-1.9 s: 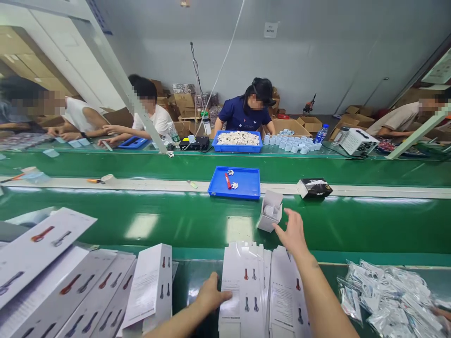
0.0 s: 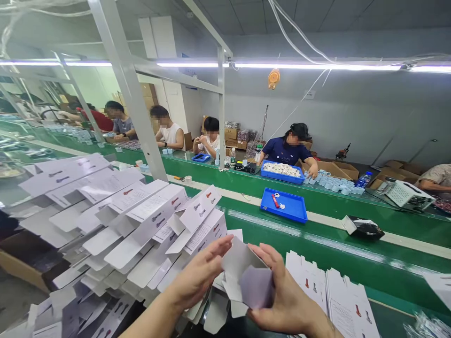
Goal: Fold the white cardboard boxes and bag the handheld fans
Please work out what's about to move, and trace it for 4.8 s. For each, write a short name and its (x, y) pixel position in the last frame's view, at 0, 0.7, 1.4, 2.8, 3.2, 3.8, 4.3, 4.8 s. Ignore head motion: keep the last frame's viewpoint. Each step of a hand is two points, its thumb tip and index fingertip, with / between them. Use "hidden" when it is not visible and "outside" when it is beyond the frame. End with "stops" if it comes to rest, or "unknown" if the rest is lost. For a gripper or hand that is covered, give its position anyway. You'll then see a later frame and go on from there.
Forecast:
white cardboard box: (248, 279) (251, 275) (251, 279) hidden (253, 262) (268, 259) (269, 281) (275, 288)
left hand: (222, 250)/(234, 237) (246, 248)/(248, 250) (243, 251)/(235, 245) unknown
right hand: (256, 309)/(257, 247) (259, 313)/(262, 256) (265, 288)/(268, 256) unknown

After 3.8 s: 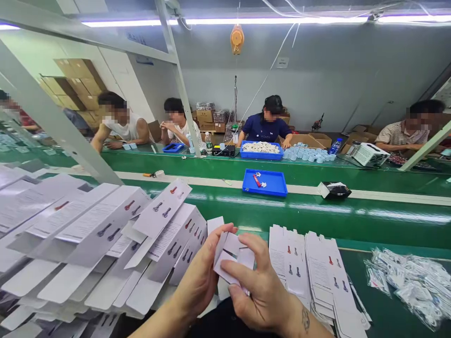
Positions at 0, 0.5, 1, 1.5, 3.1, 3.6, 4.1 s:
white cardboard box: (233, 258) (239, 279) (243, 288) (263, 215) hidden hidden (275, 203)
handheld fan in bubble bag: hidden hidden hidden hidden (151, 203) (189, 182) (227, 162)
left hand: (211, 236)/(231, 230) (242, 269)/(231, 242) (232, 253)/(232, 240) (259, 243)/(244, 215) (172, 189)/(159, 193) unknown
right hand: (238, 290)/(226, 269) (231, 311)/(246, 248) (231, 318)/(249, 258) (265, 243)/(284, 212) unknown

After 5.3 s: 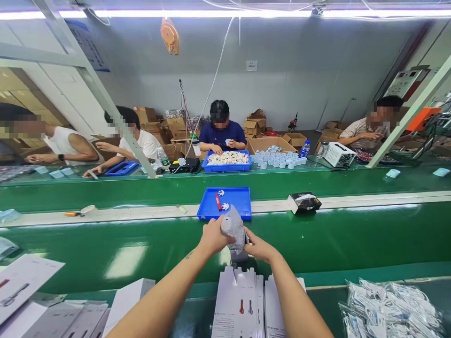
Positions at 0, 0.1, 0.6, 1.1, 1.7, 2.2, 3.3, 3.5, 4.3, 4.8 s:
white cardboard box: (240, 255) (242, 254) (242, 236) (240, 238) (243, 270) stops
white cardboard box: (238, 304) (238, 304) (238, 304) (238, 304) outside hidden hidden hidden hidden hidden
left hand: (232, 240)/(231, 223) (234, 238)/(231, 222) (241, 245)/(243, 242) (221, 280)/(221, 280) (225, 330)/(223, 330) outside unknown
right hand: (244, 248)/(239, 226) (244, 251)/(239, 228) (244, 254)/(242, 232) (246, 253)/(249, 229) (253, 315)/(254, 309) outside unknown

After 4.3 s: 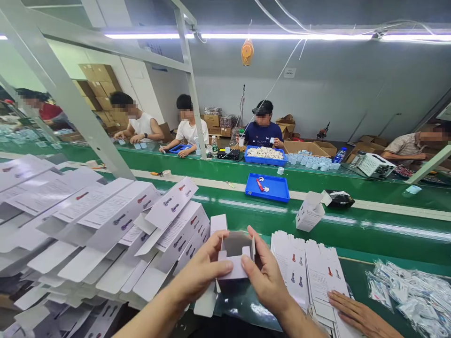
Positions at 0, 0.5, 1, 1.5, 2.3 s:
white cardboard box: (236, 256) (213, 272) (178, 303) outside (201, 337)
left hand: (232, 265)/(234, 240) (220, 254)/(209, 240) (224, 260)/(223, 229) (217, 272)/(223, 248) (229, 283)/(223, 257)
right hand: (245, 261)/(248, 232) (234, 276)/(232, 256) (235, 260)/(222, 261) unknown

